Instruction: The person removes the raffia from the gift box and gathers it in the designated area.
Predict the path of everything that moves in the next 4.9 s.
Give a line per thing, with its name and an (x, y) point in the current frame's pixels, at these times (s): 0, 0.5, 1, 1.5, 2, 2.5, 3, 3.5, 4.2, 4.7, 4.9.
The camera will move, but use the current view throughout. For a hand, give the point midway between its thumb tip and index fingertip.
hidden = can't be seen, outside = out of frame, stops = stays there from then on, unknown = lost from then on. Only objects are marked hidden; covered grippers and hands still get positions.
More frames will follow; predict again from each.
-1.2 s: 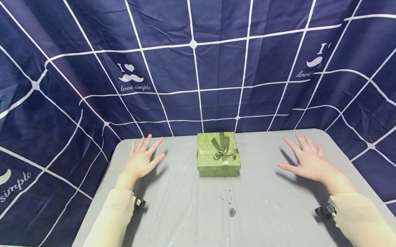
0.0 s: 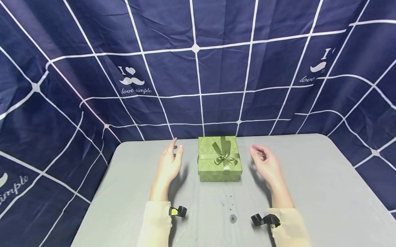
green gift box lid with bow: (219, 154) (219, 154) (220, 155) (219, 155) (219, 154) (219, 154) (219, 154) (219, 154) (220, 148) (220, 145) (221, 144)
left hand: (184, 142) (192, 145) (201, 150) (205, 153) (205, 154) (205, 153) (205, 153) (205, 152) (204, 149) stops
right hand: (258, 147) (250, 150) (244, 154) (243, 155) (243, 155) (243, 155) (243, 154) (244, 154) (247, 149) stops

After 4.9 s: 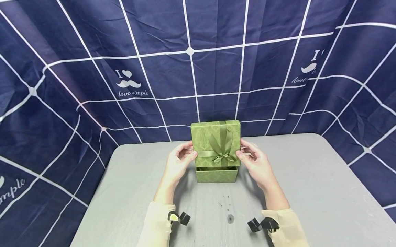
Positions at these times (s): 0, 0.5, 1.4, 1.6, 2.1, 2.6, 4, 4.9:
green gift box lid with bow: (217, 144) (216, 142) (219, 144) (219, 144) (217, 146) (217, 146) (213, 145) (191, 144)
left hand: (201, 149) (199, 149) (201, 146) (200, 145) (198, 144) (199, 145) (196, 142) (175, 141)
right hand: (245, 147) (245, 148) (248, 142) (251, 140) (247, 143) (246, 144) (242, 140) (218, 140)

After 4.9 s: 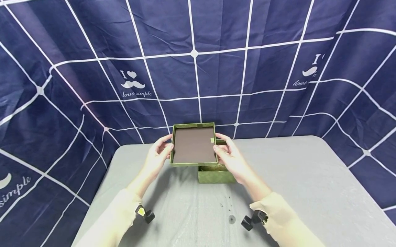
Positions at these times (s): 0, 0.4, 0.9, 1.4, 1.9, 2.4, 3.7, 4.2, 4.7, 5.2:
green gift box lid with bow: (194, 145) (186, 144) (176, 149) (162, 156) (161, 160) (164, 164) stops
left hand: (178, 141) (171, 142) (160, 146) (148, 151) (149, 157) (150, 161) (149, 162) (158, 151) (177, 145) (198, 151)
right hand: (221, 141) (213, 142) (200, 147) (183, 157) (182, 164) (184, 167) (181, 172) (183, 177) (212, 155) (231, 146)

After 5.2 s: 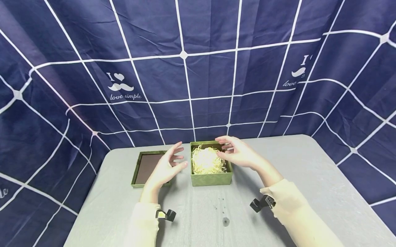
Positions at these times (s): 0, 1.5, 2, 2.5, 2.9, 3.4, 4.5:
left hand: (190, 153) (200, 161) stops
right hand: (223, 148) (210, 158) (205, 161) (205, 161) (204, 161) (202, 161) (212, 153)

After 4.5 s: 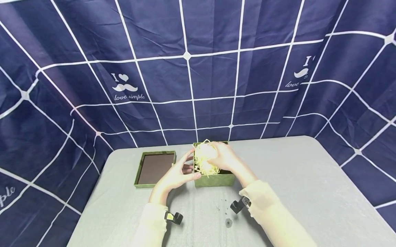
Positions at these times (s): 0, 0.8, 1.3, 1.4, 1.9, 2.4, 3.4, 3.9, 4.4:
bunch of pale yellow raffia: (207, 158) (219, 147) (226, 141) (227, 140) (241, 138) (257, 141) (257, 159) (254, 164) (252, 165)
right hand: (214, 154) (229, 140) (237, 135) (240, 135) (255, 134) (269, 140) (268, 155) (263, 160) (263, 159)

